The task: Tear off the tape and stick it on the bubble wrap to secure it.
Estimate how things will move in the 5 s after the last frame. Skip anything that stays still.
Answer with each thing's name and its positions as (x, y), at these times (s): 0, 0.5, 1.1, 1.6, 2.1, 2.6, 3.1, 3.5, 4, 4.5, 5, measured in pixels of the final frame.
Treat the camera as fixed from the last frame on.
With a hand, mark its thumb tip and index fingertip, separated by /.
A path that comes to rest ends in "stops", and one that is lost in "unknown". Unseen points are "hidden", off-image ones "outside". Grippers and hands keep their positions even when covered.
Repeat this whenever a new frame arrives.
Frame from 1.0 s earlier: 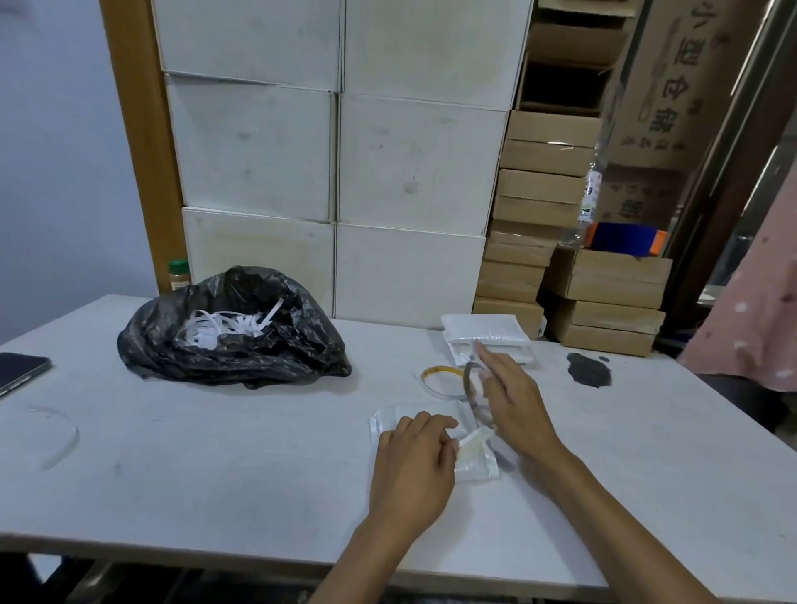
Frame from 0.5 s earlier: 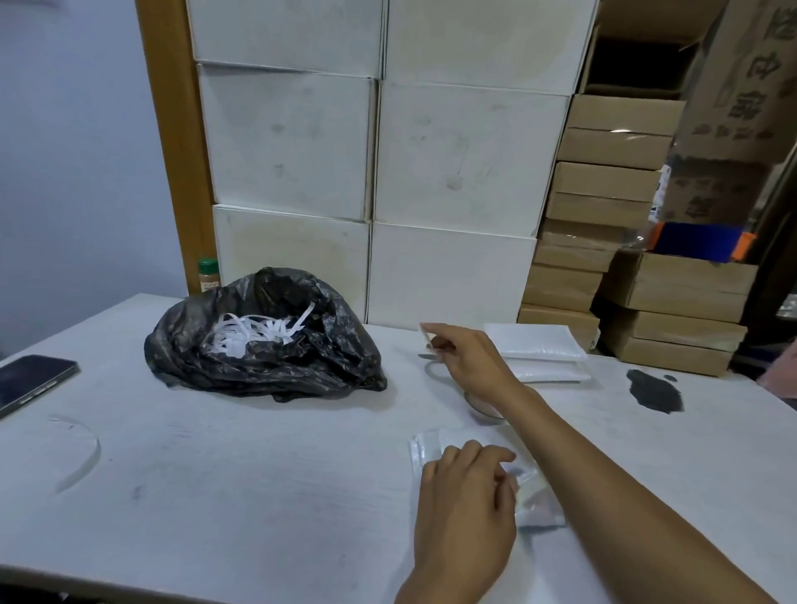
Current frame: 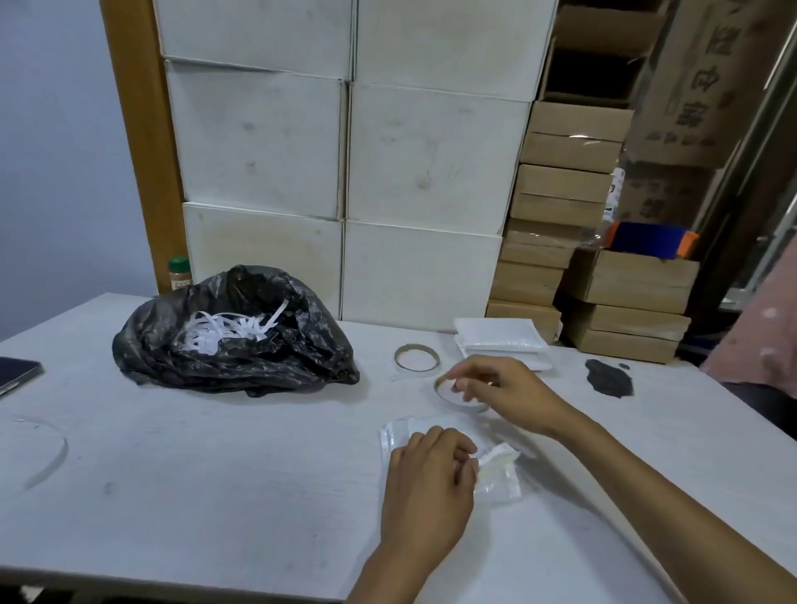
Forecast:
white bubble wrap packet: (453, 458) (466, 466) (454, 480) (428, 486) (433, 482) (439, 480) (440, 479) (441, 478) (453, 469) (433, 466) (414, 470)
white tape backing strip: hidden hidden hidden hidden hidden hidden hidden hidden (585, 384) (364, 325) (289, 333)
left hand: (471, 456)/(477, 449) (459, 449)/(479, 453) (408, 454)/(417, 450) (402, 457)/(414, 459) (399, 454)/(413, 460) (411, 463)/(417, 463) (410, 465)/(415, 464) (409, 462)/(414, 462) (394, 461)/(424, 470) (397, 454)/(418, 450) (399, 460)/(415, 458)
right hand: (462, 381)/(449, 379) (500, 477)/(485, 454) (475, 447)/(469, 448) (410, 464)/(427, 471) (420, 471)/(423, 466) (427, 478)/(424, 479) (420, 478)/(425, 483) (432, 476)/(437, 487) (601, 388)/(602, 395) (370, 319)/(365, 321) (325, 308)/(300, 314)

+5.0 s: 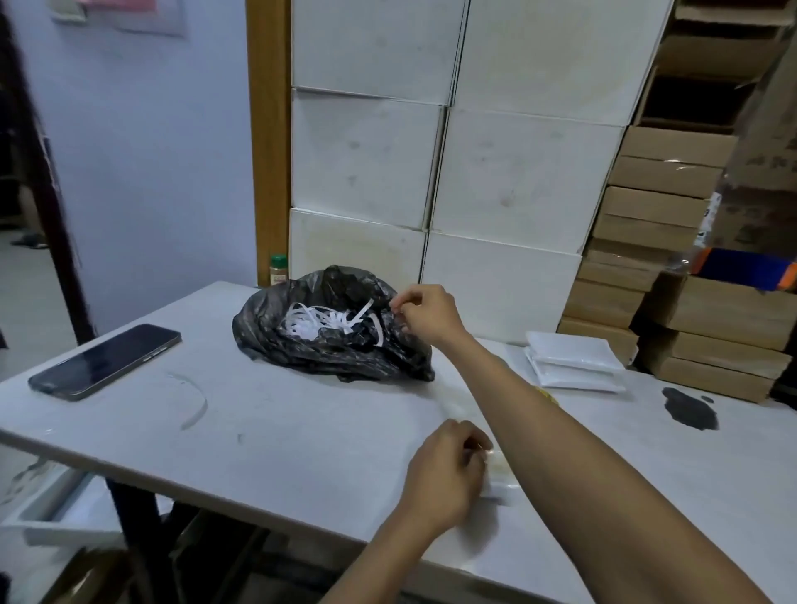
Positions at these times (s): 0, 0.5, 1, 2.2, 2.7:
white bubble wrap packet: (493, 463) (524, 473) (521, 461) (522, 407) (569, 344)
white tape backing strip: (377, 329) (358, 349) stops
left hand: (479, 452)/(495, 453) (476, 450)/(492, 452) (486, 429)/(481, 427) (499, 388)/(482, 375) (544, 350)/(535, 349)
right hand: (413, 310)/(392, 313) (535, 457)/(529, 456) (546, 429)/(552, 441) (549, 423)/(555, 390) (601, 347)/(596, 341)

